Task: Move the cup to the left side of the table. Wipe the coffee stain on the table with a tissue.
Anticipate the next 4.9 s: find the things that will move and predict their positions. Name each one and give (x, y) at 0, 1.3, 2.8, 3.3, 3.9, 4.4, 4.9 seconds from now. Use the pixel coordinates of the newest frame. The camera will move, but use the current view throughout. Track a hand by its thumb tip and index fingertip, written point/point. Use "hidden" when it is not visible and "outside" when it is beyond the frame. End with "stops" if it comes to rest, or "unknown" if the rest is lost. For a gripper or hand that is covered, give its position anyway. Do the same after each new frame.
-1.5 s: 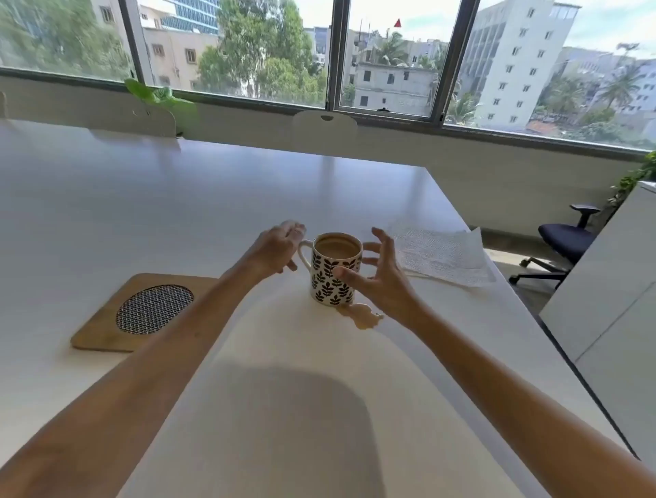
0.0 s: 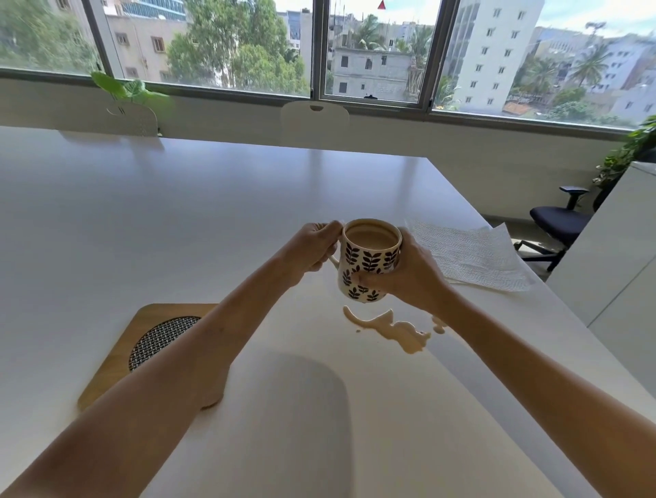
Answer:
white mug with black leaf pattern: (369, 261) (316, 233) stops
white paper tissue: (469, 256) (469, 256) (457, 254) (460, 254) (508, 205) (519, 196) (514, 221)
left hand: (341, 225)/(333, 245) (297, 206)/(289, 220) (430, 226)/(429, 228) (432, 242)/(427, 245) (500, 170)/(496, 178) (514, 177)/(514, 179) (511, 190)/(509, 194)
right hand: (353, 276)/(376, 235) (302, 244)/(323, 214) (481, 267)/(481, 264) (482, 267)/(481, 261) (525, 223)/(518, 234) (554, 188)/(536, 197) (551, 167)/(501, 183)

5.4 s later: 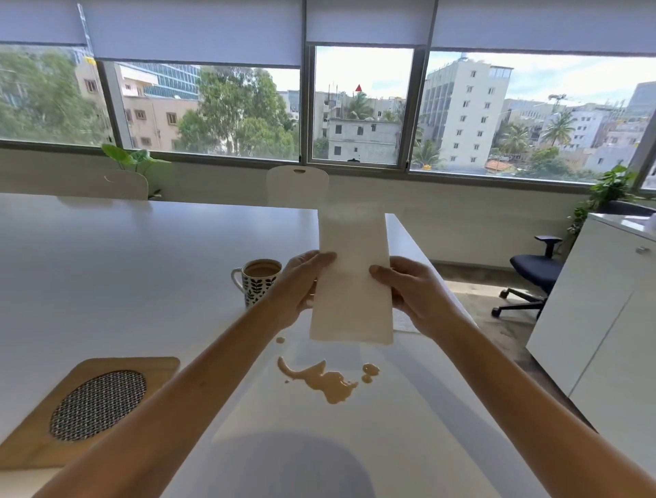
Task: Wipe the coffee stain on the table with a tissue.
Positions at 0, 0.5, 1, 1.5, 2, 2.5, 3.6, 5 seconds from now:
white paper tissue: (353, 275) (308, 317) (290, 319) (363, 298) (343, 360) (299, 373) stops
left hand: (336, 259)/(337, 266) (273, 291)/(280, 297) (275, 296)/(272, 262) (234, 323)/(241, 309) (226, 342)/(230, 332) stops
right hand: (372, 269)/(365, 268) (349, 306)/(326, 302) (315, 293)/(300, 283) (375, 312)/(362, 295) (332, 371)/(322, 359) (292, 395)/(281, 384) (299, 398)/(304, 399) (297, 390)/(299, 405)

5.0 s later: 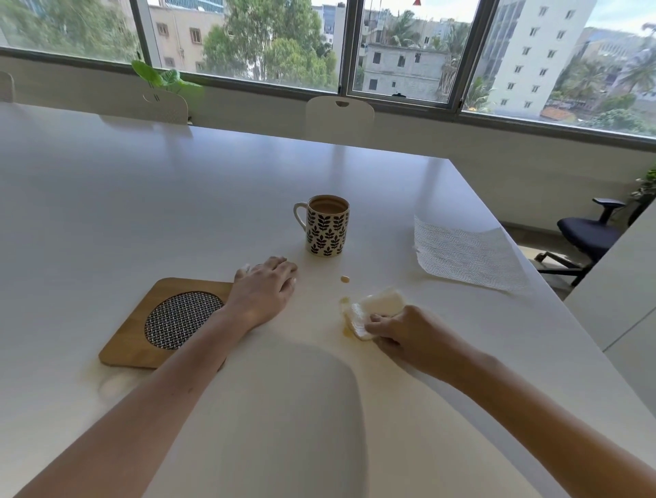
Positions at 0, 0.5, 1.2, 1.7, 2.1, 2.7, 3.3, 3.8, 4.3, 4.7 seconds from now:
white paper tissue: (373, 311) (357, 266) (392, 351) (380, 285) (411, 332) (405, 338) (357, 334) (400, 346) (384, 346) (427, 305)
right hand: (376, 329)/(376, 343) (373, 272)/(357, 269) (424, 356)/(397, 370) (385, 301)/(370, 299) (394, 344)/(383, 342) (429, 354)/(403, 356) (390, 345)/(364, 352) (410, 345)/(393, 329) (410, 359)/(396, 367) (433, 306)/(413, 299)

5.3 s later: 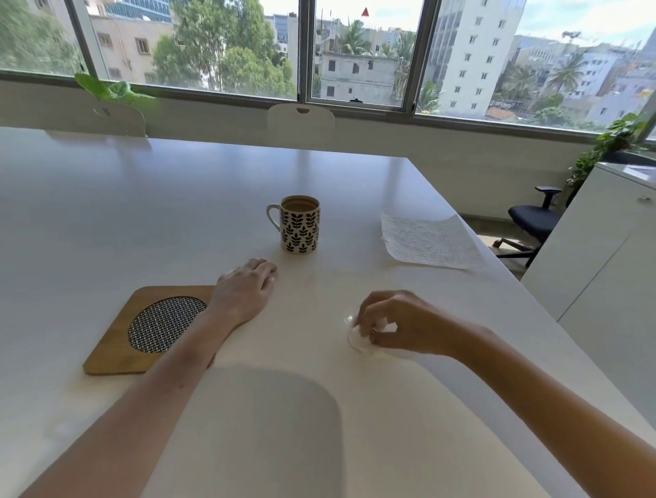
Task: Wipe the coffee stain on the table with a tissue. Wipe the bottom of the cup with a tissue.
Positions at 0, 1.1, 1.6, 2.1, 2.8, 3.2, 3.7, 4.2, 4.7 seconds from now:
white paper tissue: (429, 241) (422, 234) (413, 235) (416, 186) (385, 190) (375, 190) (363, 203) (359, 178) (369, 174)
left hand: (271, 275)/(275, 267) (274, 276)/(278, 266) (291, 262)/(299, 254) (383, 178)/(372, 182) (359, 161)/(352, 172) (319, 163)/(335, 157) (350, 163)/(350, 182) (350, 169)/(352, 172) (343, 172)/(348, 163)
right hand: (373, 338)/(365, 335) (400, 259)/(405, 247) (419, 238)/(414, 224) (450, 183)/(438, 157) (436, 169)/(422, 179) (429, 181)/(427, 169) (425, 179)/(405, 181) (410, 158)/(386, 179) (386, 184)/(392, 175)

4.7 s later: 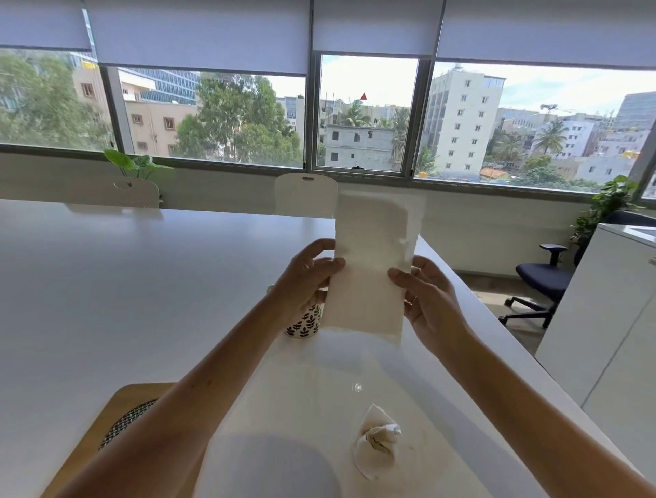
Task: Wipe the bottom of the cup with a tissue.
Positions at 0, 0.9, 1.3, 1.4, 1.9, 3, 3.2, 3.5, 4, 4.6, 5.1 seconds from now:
white mug with black leaf pattern: (304, 316) (304, 316) (304, 316) (304, 316) (302, 296) (334, 252) (340, 259) (345, 263) (349, 268) (352, 280) (351, 279)
white paper tissue: (371, 265) (370, 282) (367, 278) (375, 281) (388, 298) (334, 306) (338, 307) (342, 307) (350, 312) (349, 322) (349, 321)
left hand: (344, 261)/(349, 252) (346, 252)/(344, 229) (302, 249)/(296, 235) (278, 256)/(271, 246) (282, 276)/(277, 293) (306, 242)/(304, 250) (312, 247)/(310, 255) (317, 250)/(317, 262) (322, 253)/(319, 266) (325, 262)/(324, 275) (324, 263)/(322, 274)
right hand: (390, 275)/(396, 266) (416, 243)/(367, 253) (375, 276)/(366, 266) (384, 278)/(376, 268) (400, 290)/(393, 285) (354, 286)/(332, 280) (368, 278)/(329, 274) (373, 281)/(326, 271) (368, 289)/(332, 276) (357, 299)/(331, 294) (372, 290)/(351, 299)

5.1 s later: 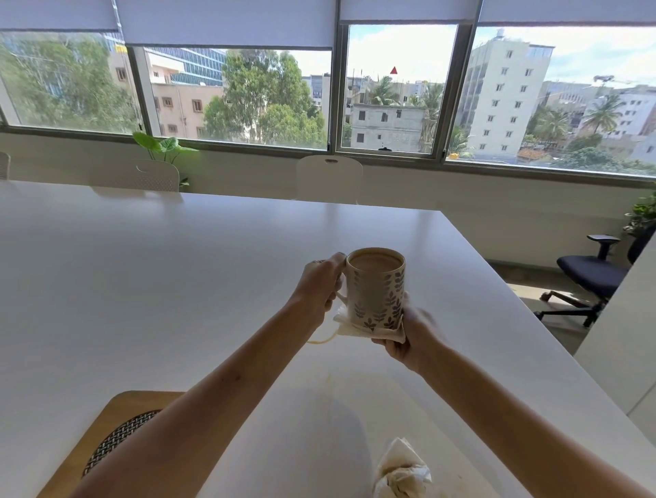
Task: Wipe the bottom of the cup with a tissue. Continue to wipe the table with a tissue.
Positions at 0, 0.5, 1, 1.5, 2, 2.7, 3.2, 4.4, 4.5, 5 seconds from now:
white mug with black leaf pattern: (375, 289) (378, 279) (388, 282) (413, 289) (423, 296) stops
white paper tissue: (371, 330) (406, 314) (459, 278) (462, 264) (467, 271) (473, 268) (476, 207) (299, 314) (299, 321) (338, 318)
left hand: (344, 262)/(341, 277) (346, 254)/(343, 267) (353, 256)/(356, 269) (384, 266)/(387, 276) (395, 280)/(396, 286) (393, 272)/(397, 285) (272, 294)/(267, 291) (236, 337)/(234, 328) stops
right hand: (400, 295)/(374, 304) (423, 288)/(409, 298) (486, 272)/(472, 280) (469, 280)/(464, 273) (470, 287)/(462, 282) (480, 283)/(468, 283) (471, 219)/(467, 208) (305, 335)/(285, 321) (318, 339)/(291, 335) (364, 330)/(336, 328)

